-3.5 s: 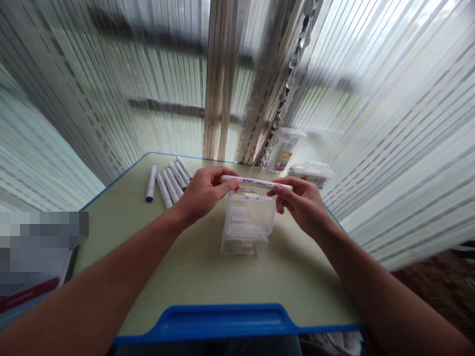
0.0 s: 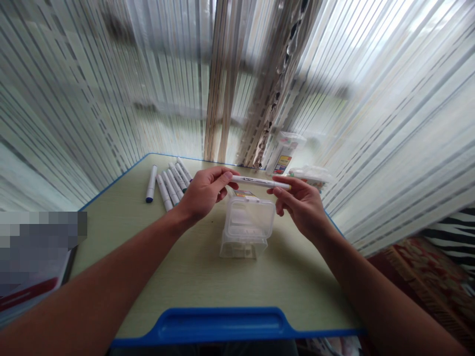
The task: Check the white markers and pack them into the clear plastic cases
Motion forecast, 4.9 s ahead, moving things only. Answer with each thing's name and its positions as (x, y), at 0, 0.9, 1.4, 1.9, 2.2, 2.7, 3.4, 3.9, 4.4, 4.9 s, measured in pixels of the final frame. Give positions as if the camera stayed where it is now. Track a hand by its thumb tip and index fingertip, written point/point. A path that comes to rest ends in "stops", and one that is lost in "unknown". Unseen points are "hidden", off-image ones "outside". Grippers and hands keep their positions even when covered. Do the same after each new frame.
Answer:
white marker with yellow ends: (258, 182) (259, 179) (282, 185) (312, 248) (258, 231) (229, 224) (234, 223) stops
left hand: (236, 176)/(241, 178) (234, 175)/(235, 168) (222, 173)/(225, 172) (227, 179)/(233, 182) (230, 182)/(236, 187) (233, 188)/(239, 194) (233, 188)/(238, 195) (224, 187)/(229, 190) (178, 175)/(187, 165) (157, 185)/(151, 178)
right hand: (276, 191)/(273, 180) (280, 191)/(279, 179) (307, 205)/(312, 187) (349, 279)/(349, 256) (267, 253)/(271, 244) (227, 242)/(233, 226) (232, 254)/(233, 225) (264, 177)/(262, 187) (259, 193)/(256, 198) (259, 196)/(255, 200)

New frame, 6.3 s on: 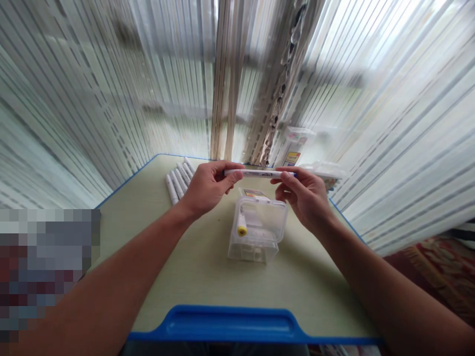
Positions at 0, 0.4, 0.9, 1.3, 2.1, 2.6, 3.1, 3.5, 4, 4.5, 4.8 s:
white marker with blue ends: (260, 173) (263, 171) (306, 166) (275, 178) (257, 183) (263, 173) (263, 174) (263, 175) (263, 176) (263, 175) (263, 170)
right hand: (282, 174)/(277, 173) (285, 172)/(281, 171) (311, 158)/(302, 154) (276, 182)/(267, 171) (270, 191)/(266, 182) (279, 178)/(277, 173) (286, 174)/(280, 173) (284, 176)/(280, 175) (282, 177)/(281, 176) (282, 178)/(281, 174) (289, 171)/(281, 167)

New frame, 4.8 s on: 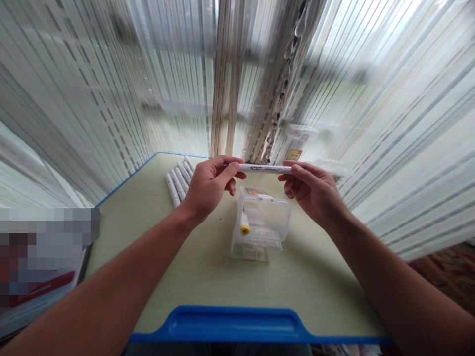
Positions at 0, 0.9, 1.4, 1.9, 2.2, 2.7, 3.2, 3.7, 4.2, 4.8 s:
left hand: (242, 166)/(245, 165) (254, 173)/(248, 172) (239, 160)/(246, 164) (252, 175)/(249, 175) (245, 168)/(247, 168) (241, 167)/(245, 166) (254, 178)/(251, 174) (244, 171)/(250, 168) (252, 176)/(251, 173) (242, 166)/(247, 165)
right hand: (292, 168)/(284, 165) (285, 176)/(284, 172) (298, 163)/(285, 163) (285, 174)/(286, 174) (291, 168)/(284, 170) (292, 167)/(284, 166) (284, 176)/(284, 173) (290, 170)/(282, 169) (285, 175)/(283, 173) (296, 166)/(285, 164)

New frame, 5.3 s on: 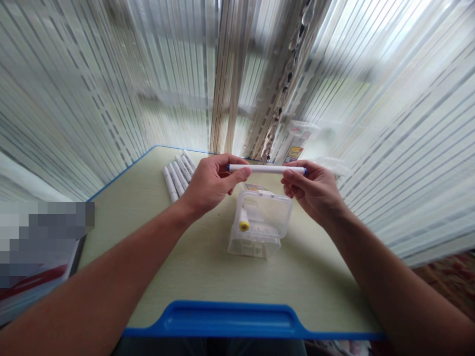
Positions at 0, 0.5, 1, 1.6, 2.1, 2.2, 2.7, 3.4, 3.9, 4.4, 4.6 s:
left hand: (255, 173)/(250, 168) (245, 163)/(249, 163) (248, 166)/(248, 167) (245, 164)/(249, 165) (249, 168)/(251, 168) (253, 172)/(252, 170) (246, 166)/(249, 163) (252, 173)/(249, 172) (239, 166)/(247, 165) (249, 167)/(247, 169) (254, 170)/(249, 171)
right hand: (286, 173)/(287, 169) (294, 163)/(285, 162) (293, 164)/(285, 166) (293, 163)/(284, 165) (289, 168)/(285, 166) (285, 172)/(284, 167) (294, 163)/(286, 164) (286, 171)/(285, 170) (298, 162)/(286, 163) (290, 167)/(285, 167) (287, 169)/(285, 170)

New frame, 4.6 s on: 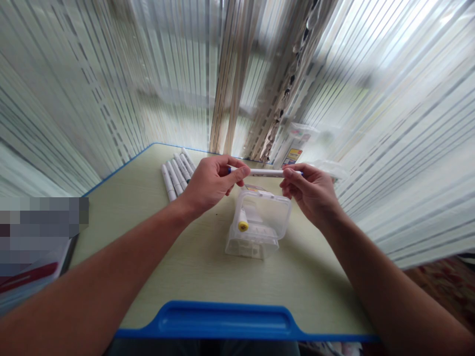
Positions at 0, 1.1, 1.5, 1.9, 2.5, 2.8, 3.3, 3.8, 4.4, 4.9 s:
left hand: (254, 170)/(249, 172) (250, 169)/(246, 168) (252, 172)/(246, 172) (242, 168)/(246, 166) (243, 166)/(245, 167) (251, 172)/(249, 171) (239, 163)/(244, 161) (253, 172)/(248, 165) (262, 184)/(261, 168) (246, 168)/(243, 163)
right hand: (286, 171)/(284, 172) (289, 167)/(283, 170) (282, 174)/(283, 173) (289, 168)/(282, 167) (288, 171)/(283, 167) (283, 174)/(283, 170) (293, 166)/(284, 165) (284, 173)/(283, 170) (278, 174)/(274, 172) (284, 172)/(284, 169)

